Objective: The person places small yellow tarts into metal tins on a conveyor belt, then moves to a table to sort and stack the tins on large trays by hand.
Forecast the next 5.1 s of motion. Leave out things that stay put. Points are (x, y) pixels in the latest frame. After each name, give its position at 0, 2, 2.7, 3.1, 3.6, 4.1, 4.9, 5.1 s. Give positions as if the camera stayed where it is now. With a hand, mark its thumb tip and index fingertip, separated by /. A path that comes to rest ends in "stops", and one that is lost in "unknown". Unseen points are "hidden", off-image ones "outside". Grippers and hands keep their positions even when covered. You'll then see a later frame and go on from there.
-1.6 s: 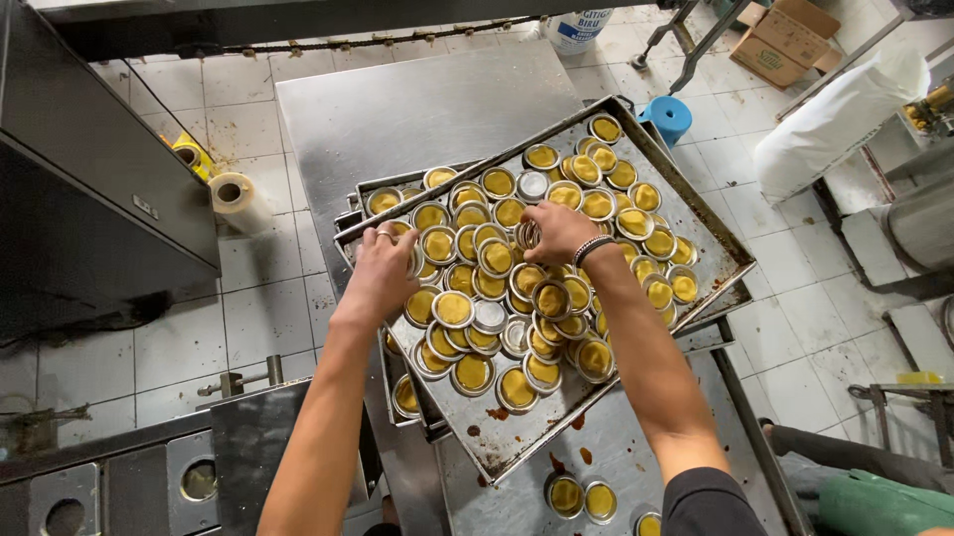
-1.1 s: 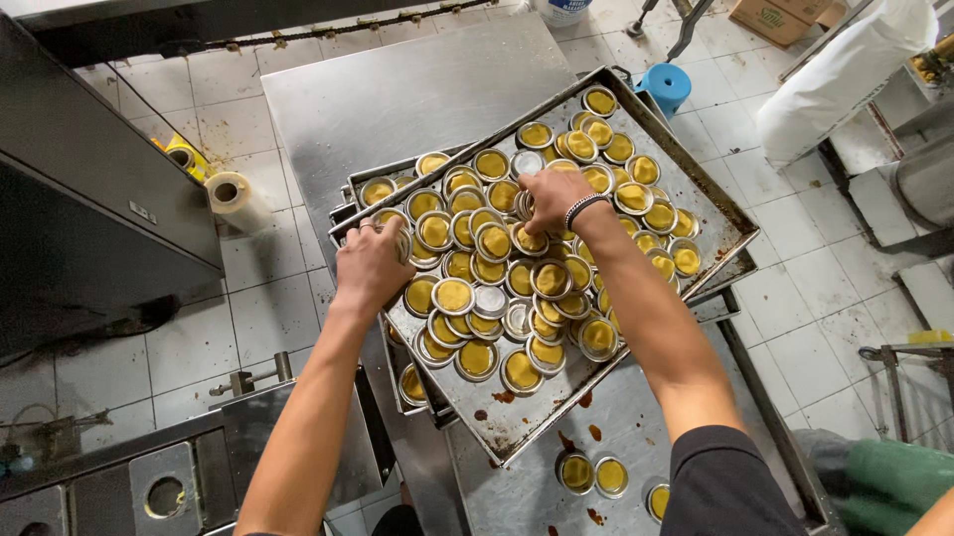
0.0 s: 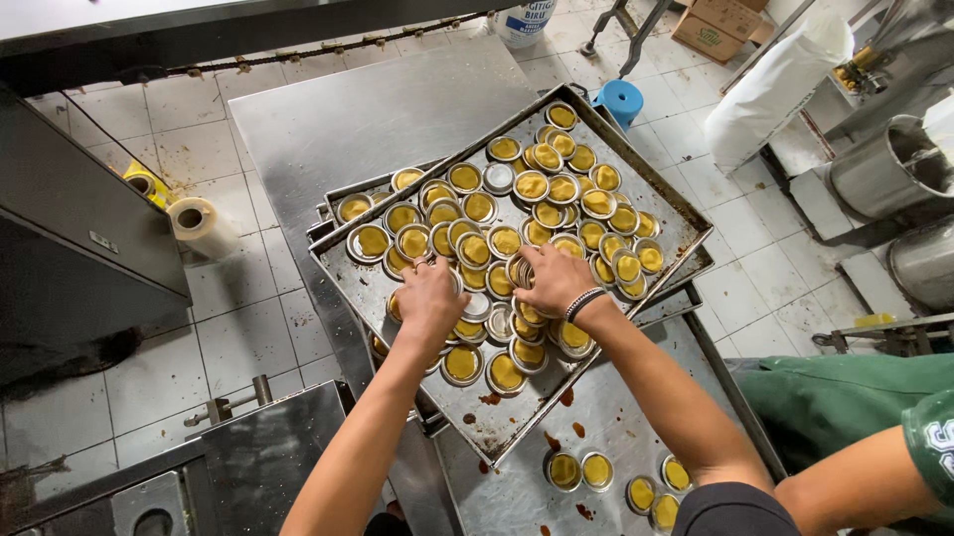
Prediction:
stack of small metal tart tins: (444, 280) outside outside outside outside outside outside outside
stack of small metal tart tins: (523, 271) hidden outside outside outside outside (154, 532) (131, 534)
left hand: (470, 305)/(444, 280) outside outside outside outside outside outside outside

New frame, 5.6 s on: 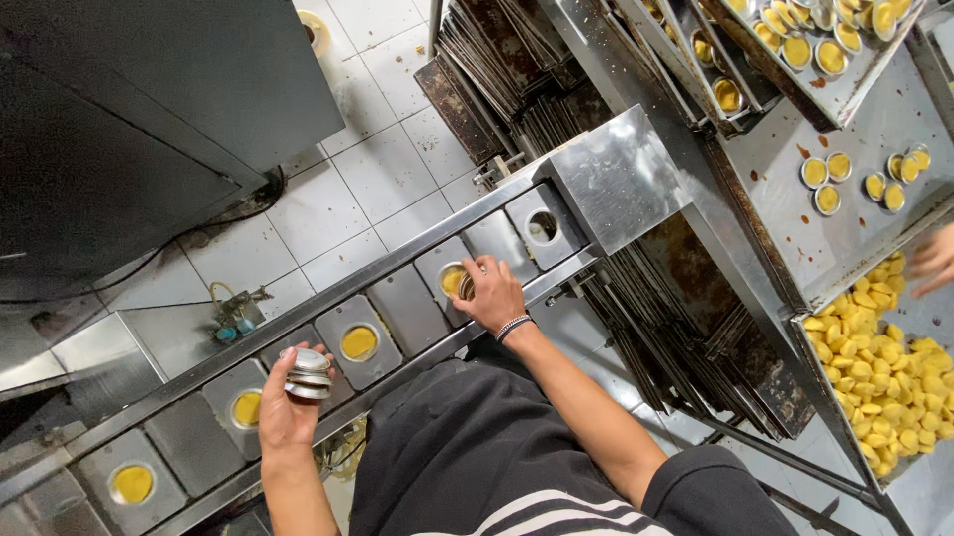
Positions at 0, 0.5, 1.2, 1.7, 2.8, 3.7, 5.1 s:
stack of small metal tart tins: (468, 284) (512, 248) (507, 264) (520, 253) (531, 239) (555, 223) (422, 302)
right hand: (453, 303)/(465, 270) (476, 267)/(516, 232) (483, 271)/(505, 242) (488, 263)/(511, 242) (487, 242)/(515, 223) (533, 209)/(545, 210) (415, 321)/(444, 284)

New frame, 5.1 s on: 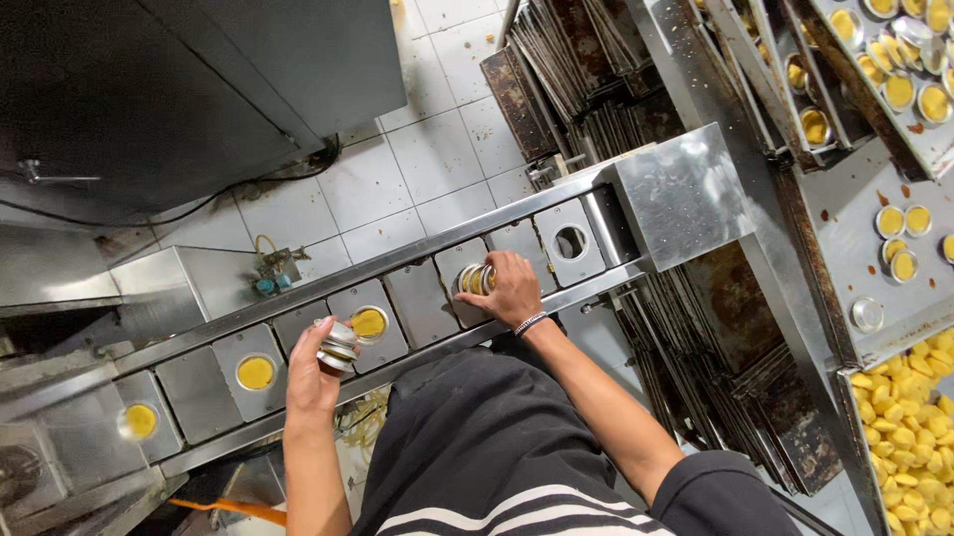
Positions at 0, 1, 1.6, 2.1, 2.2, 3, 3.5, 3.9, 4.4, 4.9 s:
stack of small metal tart tins: (337, 347) (348, 341) (348, 344) (348, 341) (351, 343) (309, 368) (385, 315) (524, 260) (504, 272) (440, 301)
stack of small metal tart tins: (480, 280) (496, 275) (543, 260) (591, 245) (592, 243) (520, 268) (498, 298) stops
left hand: (330, 328)/(334, 327) (344, 325)/(343, 324) (343, 324)/(345, 322) (342, 322)/(346, 320) (344, 323)/(349, 320) (292, 348)/(297, 352) (377, 309)/(386, 291) (533, 293)/(524, 247) (507, 302)/(503, 262) (466, 285)/(426, 288)
right hand: (454, 301)/(488, 269) (483, 300)/(500, 259) (513, 275)/(542, 242) (549, 247)/(581, 223) (549, 249)/(582, 221) (510, 285)/(529, 246) (515, 302)/(528, 280) (601, 346)/(606, 338) (637, 355)/(639, 351) (696, 408)/(697, 416)

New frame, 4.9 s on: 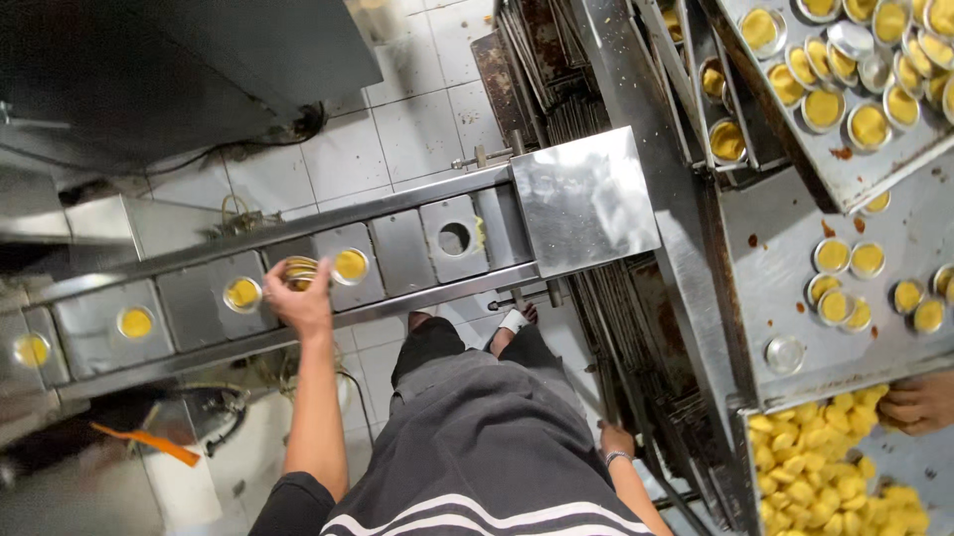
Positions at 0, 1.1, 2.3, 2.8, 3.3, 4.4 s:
stack of small metal tart tins: (301, 275) (450, 253) (356, 271) (423, 252) (413, 263) (374, 257)
left hand: (331, 264)/(289, 262) (470, 272)/(446, 230) (377, 289)/(345, 262) (438, 266)/(420, 234) (438, 271)/(415, 240) (388, 259)/(378, 240)
right hand: (597, 421)/(601, 429) (604, 386)/(601, 393) (605, 359)/(609, 362) (607, 369)/(611, 373) (607, 372)/(604, 376) (599, 326)/(604, 322)

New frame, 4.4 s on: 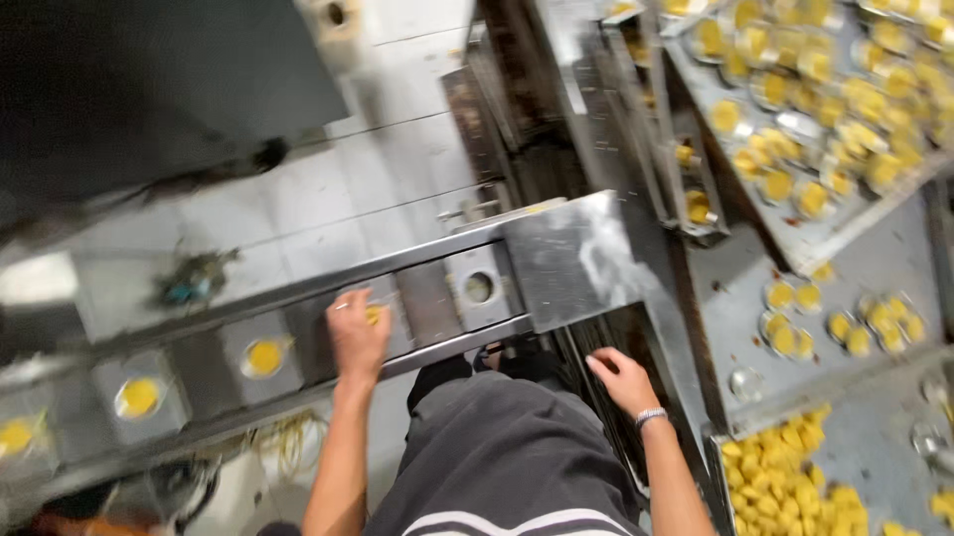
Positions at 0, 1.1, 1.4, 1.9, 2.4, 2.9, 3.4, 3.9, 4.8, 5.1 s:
stack of metal tins with yellow tarts: hidden outside (858, 59) (868, 89) (911, 110) (814, 119) (824, 78) (799, 83) (867, 37) (953, 15)
stack of metal tins with yellow tarts: hidden hidden hidden hidden (794, 124) (750, 89) (726, 93) (806, 34) (779, 90) (732, 107)
left hand: (385, 316)/(375, 299) (518, 310)/(509, 299) (545, 310)/(536, 299) (756, 203)/(765, 180) (794, 143)/(799, 127) (751, 116)/(755, 73) (736, 127)/(726, 72) (780, 83)/(819, 45) (776, 143)/(795, 104) (733, 143)/(741, 121)
right hand: (592, 371)/(593, 365) outside (843, 67)/(838, 61) (857, 114)/(854, 70) (896, 137)/(885, 104) (790, 137)/(807, 101) (796, 117)/(824, 60) (780, 127)/(801, 65) (834, 87)/(853, 22) (910, 62)/outside

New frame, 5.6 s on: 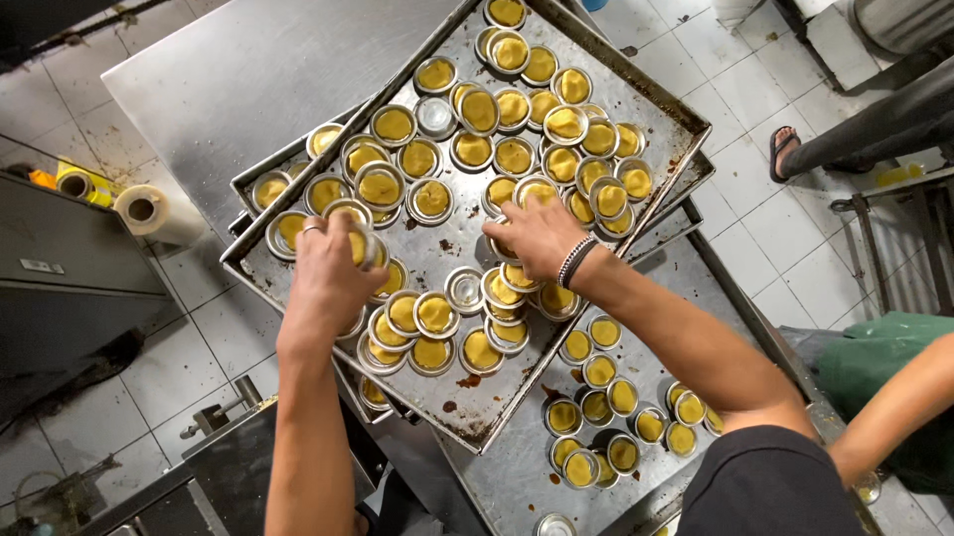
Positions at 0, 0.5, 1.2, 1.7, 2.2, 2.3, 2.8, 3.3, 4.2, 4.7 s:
stack of metal tins with yellow tarts: (507, 238) (523, 260) (506, 258) (526, 250) (501, 270) (501, 268) (490, 266) (469, 266) (510, 295) (499, 293)
stack of metal tins with yellow tarts: (358, 246) (368, 265) (427, 315) (441, 313) (415, 311) (415, 314) (419, 310) (402, 310) (336, 291) (335, 301)
left hand: (386, 291)/(359, 235) (397, 282)/(352, 247) (435, 347)/(434, 295) (438, 350)/(440, 296) (422, 349)/(412, 288) (426, 349)/(412, 289) (425, 350)/(425, 296) (420, 351)/(411, 300) (353, 318)/(359, 293) (346, 329)/(337, 285)
right hand: (532, 275)/(487, 237) (540, 305)/(498, 254) (525, 316)/(490, 262) (518, 302)/(497, 241) (489, 317)/(487, 260) (490, 308)/(492, 257) (493, 304)/(480, 255) (482, 299)/(456, 254) (523, 337)/(500, 279) (496, 343)/(492, 283)

